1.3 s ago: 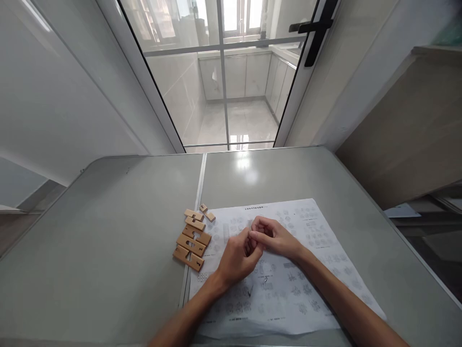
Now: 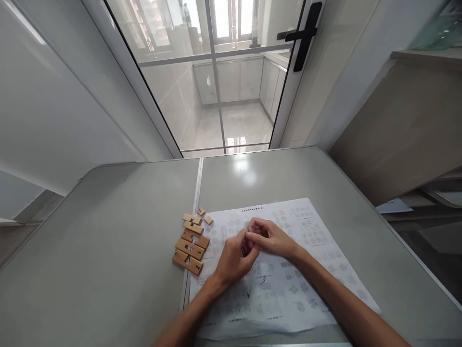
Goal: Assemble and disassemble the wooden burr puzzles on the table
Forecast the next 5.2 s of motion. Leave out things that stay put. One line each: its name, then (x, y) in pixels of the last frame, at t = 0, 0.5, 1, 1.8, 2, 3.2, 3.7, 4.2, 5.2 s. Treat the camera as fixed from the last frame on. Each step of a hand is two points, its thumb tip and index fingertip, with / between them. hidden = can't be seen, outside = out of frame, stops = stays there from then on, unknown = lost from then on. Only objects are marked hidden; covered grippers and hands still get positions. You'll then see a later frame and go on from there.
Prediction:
light wooden notched bar: (193, 227) hidden hidden (204, 230) (205, 228) (245, 241) (240, 238) (238, 230) (240, 222)
light wooden notched bar: (192, 219) (192, 219) (196, 221) (202, 223) (203, 222) (250, 238) (247, 237) (247, 237) hidden
light wooden notched bar: (206, 216) (206, 216) (206, 216) (206, 217) (207, 217) (257, 231) (259, 230) (256, 222) (247, 225)
left hand: (260, 244)/(251, 249) (223, 226)/(218, 225) (214, 222)/(200, 207) (211, 221)/(201, 207) (212, 221)/(202, 206) (261, 246)/(257, 223) (254, 254)/(245, 219) (247, 248)/(242, 216) (239, 231)/(249, 236)
right hand: (246, 235)/(253, 239) (246, 237)/(252, 241) (244, 237)/(252, 242) (245, 241)/(253, 245) (245, 242)/(252, 245) (252, 226)/(252, 226) (258, 219)/(253, 221) (260, 211)/(258, 215) (254, 223)/(250, 220)

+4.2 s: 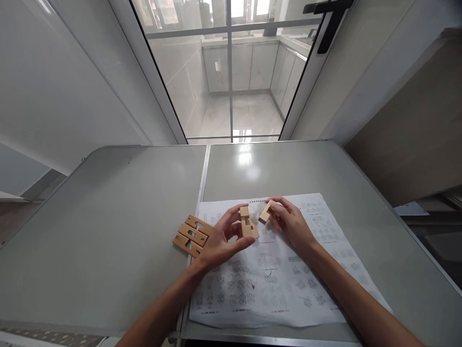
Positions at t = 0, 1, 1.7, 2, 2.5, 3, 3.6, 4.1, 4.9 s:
light wooden notched bar: (266, 212) (256, 214) (247, 218) (248, 219) (247, 221) (247, 222) (246, 225) (246, 224) (242, 228)
left hand: (256, 239)/(250, 206) (247, 220)/(256, 226) (253, 227)/(252, 229) (254, 226)/(251, 229) (253, 227)/(251, 230) (255, 229)/(252, 229) (255, 231)/(249, 234) (250, 224)/(248, 233) (250, 225)/(244, 237)
right hand: (270, 202)/(266, 206) (262, 214)/(258, 211) (256, 221)/(260, 228) (256, 222)/(262, 234) (254, 227)/(264, 239) (255, 228)/(267, 239) (254, 230)/(264, 242) (251, 234)/(268, 242) (247, 242)/(264, 249)

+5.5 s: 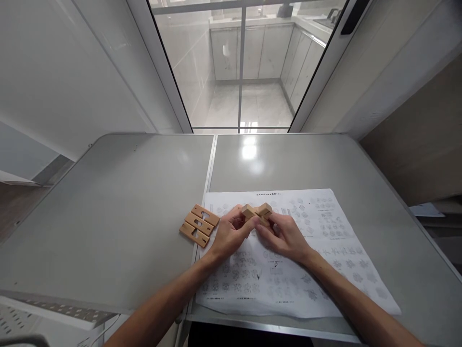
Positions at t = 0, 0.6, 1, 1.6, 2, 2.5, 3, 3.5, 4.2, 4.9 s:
light wooden notched bar: (261, 212) (264, 213) (255, 205) (243, 212) (248, 219) (249, 220) (248, 224) (251, 220) (251, 219) (256, 223)
light wooden notched bar: hidden hidden (257, 216) (255, 209) (264, 207) (257, 212) (255, 218) stops
light wooden notched bar: (253, 215) (255, 215) (245, 206) (239, 202) (245, 206) (245, 210) (246, 215) (244, 215) (245, 213) (248, 217)
left hand: (260, 216)/(252, 226) (262, 218)/(257, 227) (247, 206)/(249, 212) (241, 200)/(240, 212) (245, 203)/(242, 217) (243, 202)/(248, 210) (246, 204)/(250, 215) (264, 230)/(251, 208) (267, 233)/(258, 210) (272, 239)/(264, 213)
right hand: (257, 225)/(272, 234) (258, 225)/(276, 235) (257, 224)/(260, 219) (261, 216)/(255, 207) (260, 218)/(264, 213) (257, 228)/(255, 210) (258, 230)/(251, 208) (260, 226)/(255, 205) (260, 227)/(257, 206) (263, 228)/(256, 210)

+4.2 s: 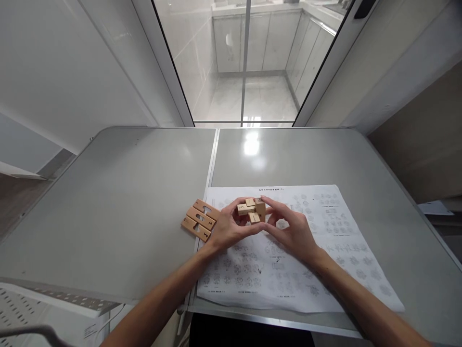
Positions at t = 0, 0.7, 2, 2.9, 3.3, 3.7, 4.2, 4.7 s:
light wooden notched bar: (253, 214) (258, 218) (261, 222) (317, 184) (325, 188) stops
light wooden notched bar: (261, 209) (260, 212) (262, 224) (317, 189) (323, 195) stops
light wooden notched bar: (246, 208) (250, 212) (254, 220) (322, 187) (331, 191) stops
left hand: (269, 228)/(260, 205) (273, 234)/(266, 208) (274, 241)/(268, 208) (265, 219)/(262, 206) (266, 221)/(265, 212) (264, 227)/(269, 224) (227, 226)/(217, 208) (221, 219)/(200, 201)
right hand: (262, 222)/(259, 200) (264, 223)/(258, 205) (268, 215)/(274, 229) (311, 182)/(304, 182) (315, 180)/(309, 182) (294, 187)/(296, 188) stops

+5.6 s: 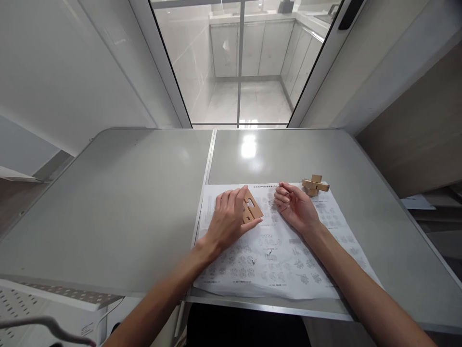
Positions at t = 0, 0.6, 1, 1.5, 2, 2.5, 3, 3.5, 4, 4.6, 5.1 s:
brown wooden slotted plank with side notch: (232, 214) (243, 213) (241, 211) (241, 211) (239, 211) (236, 208) (237, 203) stops
brown wooden slotted plank: (246, 214) (250, 210) (250, 210) (250, 210) (250, 211) (251, 211) (254, 206) (256, 200) stops
left hand: (261, 219)/(250, 186) (262, 230)/(254, 185) (252, 230)/(247, 194) (252, 228)/(246, 197) (248, 230)/(246, 196) (242, 216)/(234, 203) (236, 204)/(234, 209) (233, 197)/(234, 208) (234, 198)/(238, 210) stops
right hand: (283, 185)/(286, 185) (277, 185)/(278, 189) (260, 200)/(262, 203) (256, 207)/(257, 200) (251, 229)/(246, 195) (252, 226)/(249, 196) (252, 221)/(253, 191) (253, 217)/(258, 185) stops

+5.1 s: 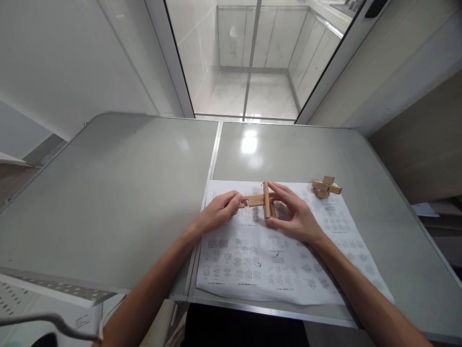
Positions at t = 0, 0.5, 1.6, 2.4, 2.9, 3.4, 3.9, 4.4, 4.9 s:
brown wooden slotted plank with side notch: (249, 200) (250, 203) (250, 203) (249, 204) (250, 204) (250, 205) (250, 206) (250, 206) (253, 209)
brown wooden slotted plank: (266, 200) (268, 204) (265, 204) (264, 205) (264, 205) (263, 206) (263, 208) (261, 208) (258, 211)
left hand: (243, 195)/(245, 209) (244, 196)/(243, 212) (245, 197)/(245, 212) (245, 197)/(247, 211) (246, 198)/(248, 212) (245, 199)/(249, 212) (246, 200)/(247, 215) (249, 201)/(248, 217) (251, 202)/(239, 218)
right hand: (265, 218)/(267, 182) (267, 222)/(267, 185) (264, 222)/(265, 185) (263, 223)/(264, 186) (264, 224)/(265, 186) (265, 226)/(262, 188) (264, 225)/(260, 190) (262, 227)/(259, 191) (259, 229)/(255, 193)

